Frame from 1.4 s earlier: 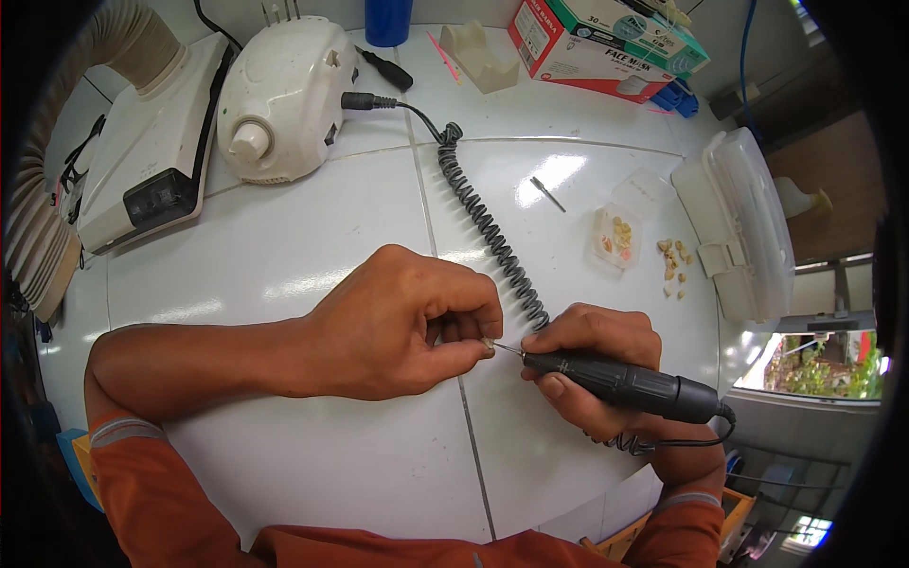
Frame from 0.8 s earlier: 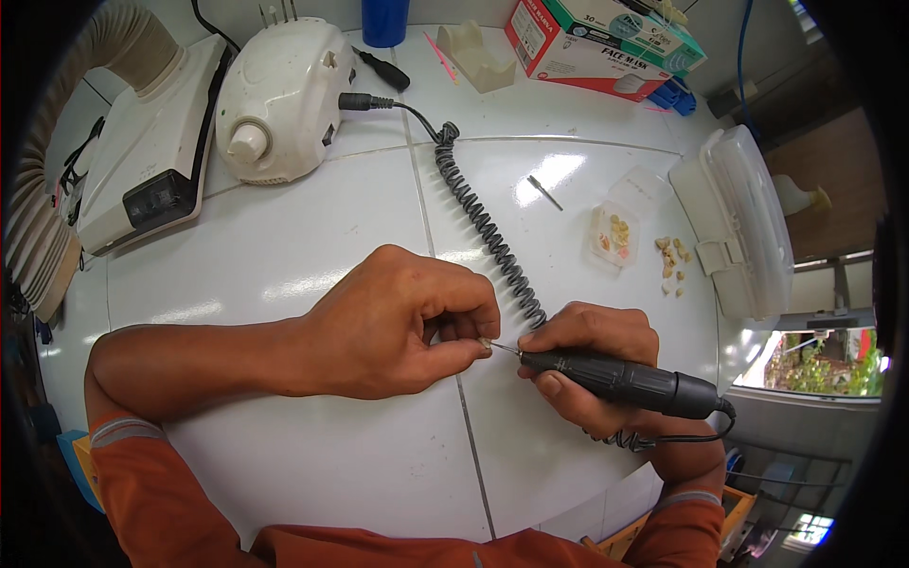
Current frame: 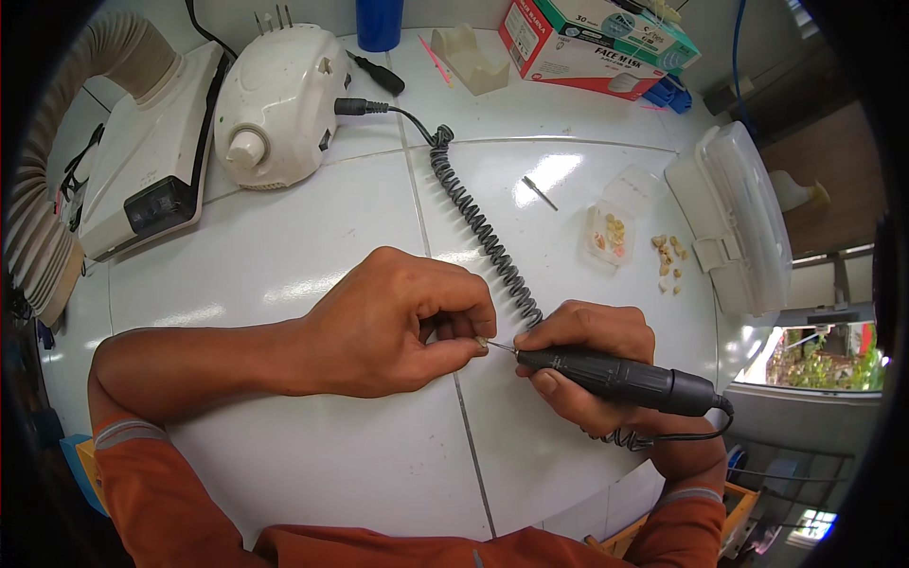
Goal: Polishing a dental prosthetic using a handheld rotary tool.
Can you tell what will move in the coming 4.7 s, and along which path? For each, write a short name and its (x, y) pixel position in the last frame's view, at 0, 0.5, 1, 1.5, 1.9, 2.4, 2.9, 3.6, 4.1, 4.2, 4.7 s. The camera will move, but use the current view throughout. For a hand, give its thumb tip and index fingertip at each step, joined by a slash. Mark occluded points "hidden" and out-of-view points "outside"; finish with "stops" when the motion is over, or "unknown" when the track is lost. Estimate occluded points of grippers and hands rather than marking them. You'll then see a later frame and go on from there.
black rotary handpiece with coiled cord: (616, 378) (637, 298) (632, 275) (632, 283) (631, 288) (629, 293) (628, 294) (626, 337) (629, 346) stops
small tooth-shaped dental prosthetic: (481, 341) (484, 292) (481, 273) (477, 252) (477, 261) (474, 261) (477, 269) (479, 285) (481, 301) stops
left hand: (473, 352)/(478, 338) (457, 294)/(485, 280) (430, 240)/(462, 240) (463, 253)/(478, 240) (467, 263)/(477, 249) (467, 263)/(484, 242) (467, 270)/(482, 255) (476, 301)/(479, 277) (471, 311)/(474, 295) (470, 311)/(472, 294) (475, 316)/(475, 299)
right hand: (538, 376)/(526, 343) (572, 285)/(553, 255) (571, 260)/(555, 232) (567, 265)/(554, 239) (568, 270)/(554, 244) (565, 277)/(550, 249) (563, 285)/(547, 253) (560, 326)/(539, 288) (560, 337)/(540, 306) (561, 337)/(540, 307) (553, 341)/(540, 314)

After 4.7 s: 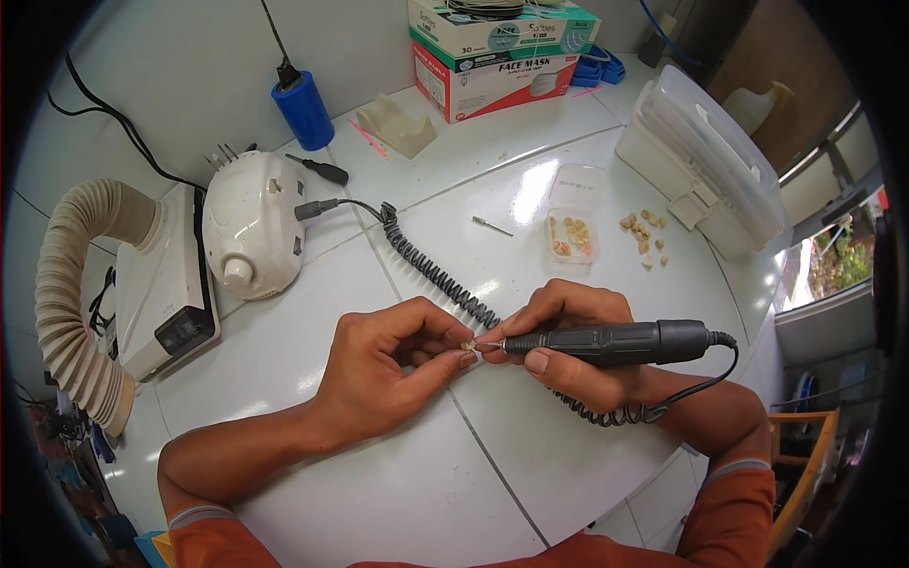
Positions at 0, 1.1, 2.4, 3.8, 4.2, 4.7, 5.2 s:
black rotary handpiece with coiled cord: (608, 344) (606, 352) (605, 363) stops

